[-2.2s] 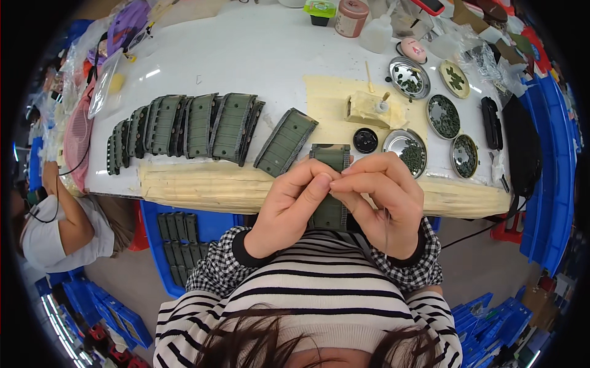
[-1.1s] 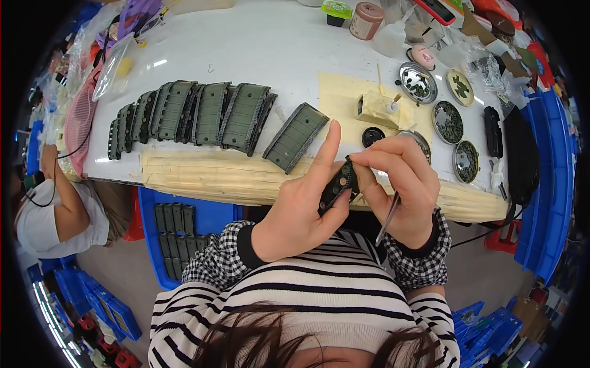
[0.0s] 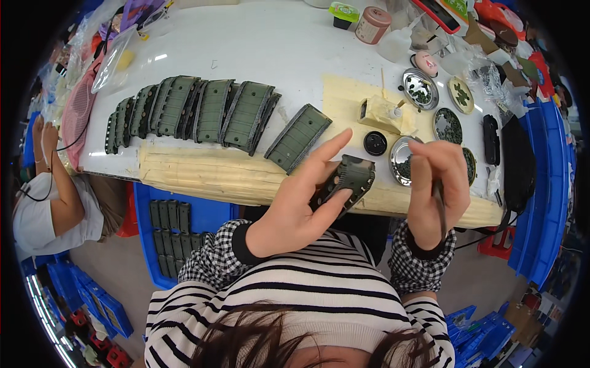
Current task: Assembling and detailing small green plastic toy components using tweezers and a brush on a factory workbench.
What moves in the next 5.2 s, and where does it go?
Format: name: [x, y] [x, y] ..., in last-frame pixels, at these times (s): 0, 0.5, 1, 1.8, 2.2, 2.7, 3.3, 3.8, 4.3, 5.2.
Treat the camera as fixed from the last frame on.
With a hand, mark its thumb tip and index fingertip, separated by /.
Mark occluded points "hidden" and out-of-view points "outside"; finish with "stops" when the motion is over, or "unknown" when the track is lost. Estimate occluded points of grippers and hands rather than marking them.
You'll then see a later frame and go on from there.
green toy tank hull: [348, 182] [332, 186] [335, 199] [343, 168] [339, 180] [335, 180] [343, 183] [312, 174] [319, 128] [260, 80]
metal tweezers: [441, 210] [432, 140] [451, 192] [450, 198] [449, 200] [447, 194] [450, 194] [452, 195] [449, 225] [439, 244]
thin glue brush: [399, 106] [402, 109] [401, 153] [406, 111] [396, 165] [393, 158] [402, 108] [401, 106] hidden hidden
stack of green toy tank hulls: [249, 115] [249, 115] [249, 115] [249, 115] [249, 115] [249, 115] [249, 115] [249, 115] [249, 115] [241, 92]
left hand: [345, 193]/[344, 128] [324, 154]/[350, 138] [329, 159]/[365, 153] [332, 170]/[331, 120] [349, 195]/[336, 128] [349, 195]/[336, 128] [314, 189]/[342, 167] [330, 192]/[311, 142] [309, 144]/[311, 115] [264, 101]/[243, 87]
right hand: [411, 154]/[414, 142] [419, 113]/[422, 103] [410, 153]/[401, 145] [412, 114]/[415, 110] [413, 158]/[402, 147] [410, 152]/[399, 142] [406, 114]/[408, 102] [433, 157]/[436, 143] [435, 188]/[431, 175] [424, 209]/[422, 197]

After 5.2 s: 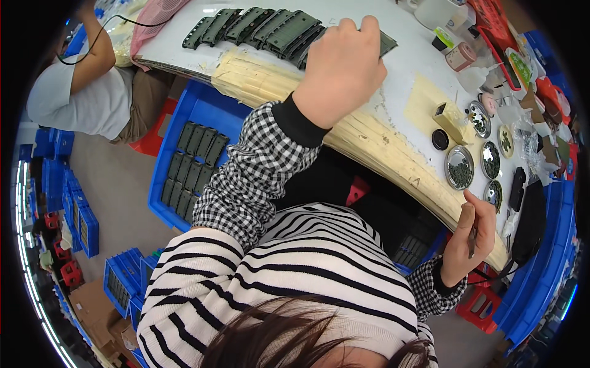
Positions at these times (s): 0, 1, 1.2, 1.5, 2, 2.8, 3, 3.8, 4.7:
green toy tank hull: [383, 43] [344, 30] [230, 110] [233, 146] [233, 141] [255, 152] [256, 153] [259, 152] hidden
metal tweezers: [472, 239] [472, 241] [464, 237] [445, 236] [428, 237] [418, 233] [419, 231] [418, 229] [415, 222]
stack of green toy tank hulls: [355, 48] [342, 46] [216, 113] [226, 146] [226, 142] [247, 151] [248, 151] [250, 149] [242, 155]
left hand: [371, 63]/[364, 43] [338, 66]/[342, 10] [233, 129]/[216, 80] [237, 157]/[224, 131] [238, 150]/[223, 132] [263, 160]/[248, 142] [264, 160]/[250, 143] [266, 155]/[251, 149] [245, 155]/[239, 148]
right hand: [468, 202]/[467, 192] [465, 205]/[465, 196] [454, 197]/[454, 187] [432, 193]/[432, 183] [413, 195]/[414, 185] [399, 194]/[402, 184] [399, 194]/[402, 184] [397, 193]/[402, 183] [395, 189]/[398, 180]

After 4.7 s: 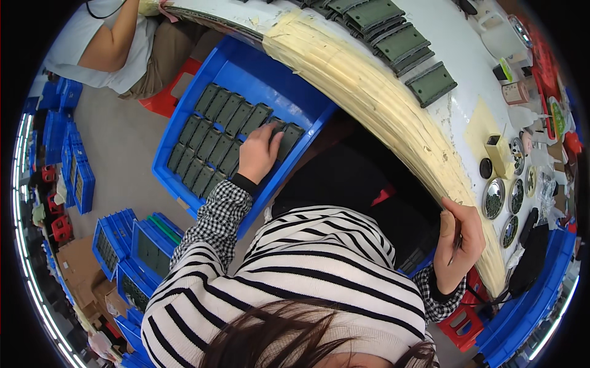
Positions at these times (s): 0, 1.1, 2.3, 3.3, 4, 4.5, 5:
stack of green toy tank hulls: hidden outside outside outside [313, 104] [307, 96] [300, 94]
left hand: [277, 131]/[271, 122] outside outside [222, 13]/[216, 2] [311, 117]/[302, 97] [315, 103]/[305, 91] [306, 103]/[289, 90]
right hand: [444, 209]/[449, 200] [448, 209]/[453, 200] [441, 210]/[447, 200] [443, 212]/[448, 202] [436, 222]/[442, 210] [434, 218]/[440, 206] [433, 216]/[438, 202]

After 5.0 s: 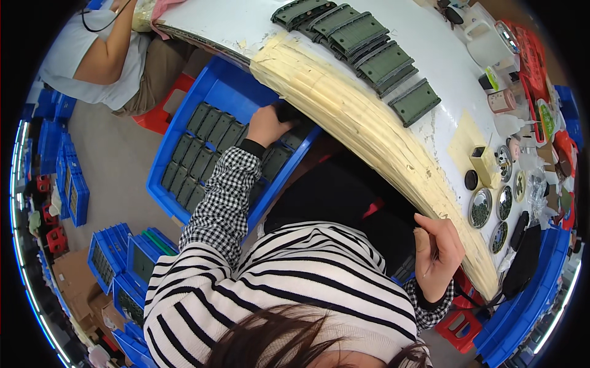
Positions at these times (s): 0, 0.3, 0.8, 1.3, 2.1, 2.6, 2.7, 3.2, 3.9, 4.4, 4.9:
stack of green toy tank hulls: [302, 14] [302, 14] [302, 14] outside outside [332, 5] [330, 3] [335, 8] [332, 4] [204, 70] [252, 89]
left hand: [292, 121]/[276, 108] [280, 108]/[266, 98] [289, 31]/outside [291, 9]/outside [323, 13]/outside [317, 22]/outside [318, 23]/outside [334, 25]/[326, 19] [331, 7]/[341, 0] [195, 85]/[204, 50] [256, 95]/[249, 77]
right hand: [417, 230]/[422, 217] [417, 230]/[422, 219] [421, 232]/[427, 221] [425, 229]/[430, 219] [422, 231]/[427, 221] [419, 231]/[424, 220] [418, 230]/[423, 220] [418, 232]/[423, 222] [418, 235]/[423, 225] [421, 240]/[425, 229] [411, 237]/[415, 224]

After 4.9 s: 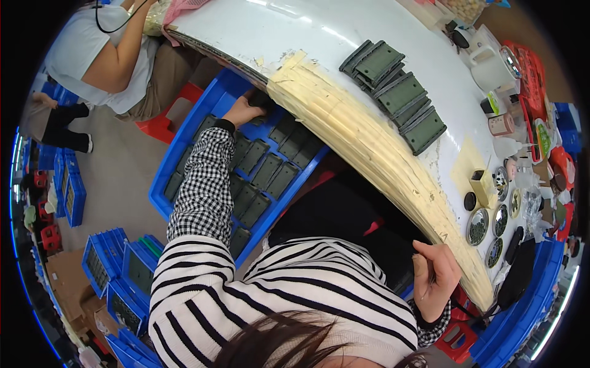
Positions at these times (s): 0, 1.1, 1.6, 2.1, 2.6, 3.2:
metal tweezers: [431, 276] [424, 259] [421, 254] [417, 257] [415, 259] [413, 271]
stack of green toy tank hulls: [261, 103] [256, 99] [256, 104] [240, 103] [231, 103] hidden
left hand: [265, 110]/[258, 90] [260, 112]/[247, 93] [256, 114]/[247, 102] [242, 109]/[232, 98] [228, 108]/[223, 102] [395, 74]/[381, 44]
right hand: [414, 256]/[419, 244] [403, 242]/[407, 229] [400, 238]/[403, 224] [398, 236]/[402, 223] [397, 238]/[400, 225] [396, 247]/[400, 235]

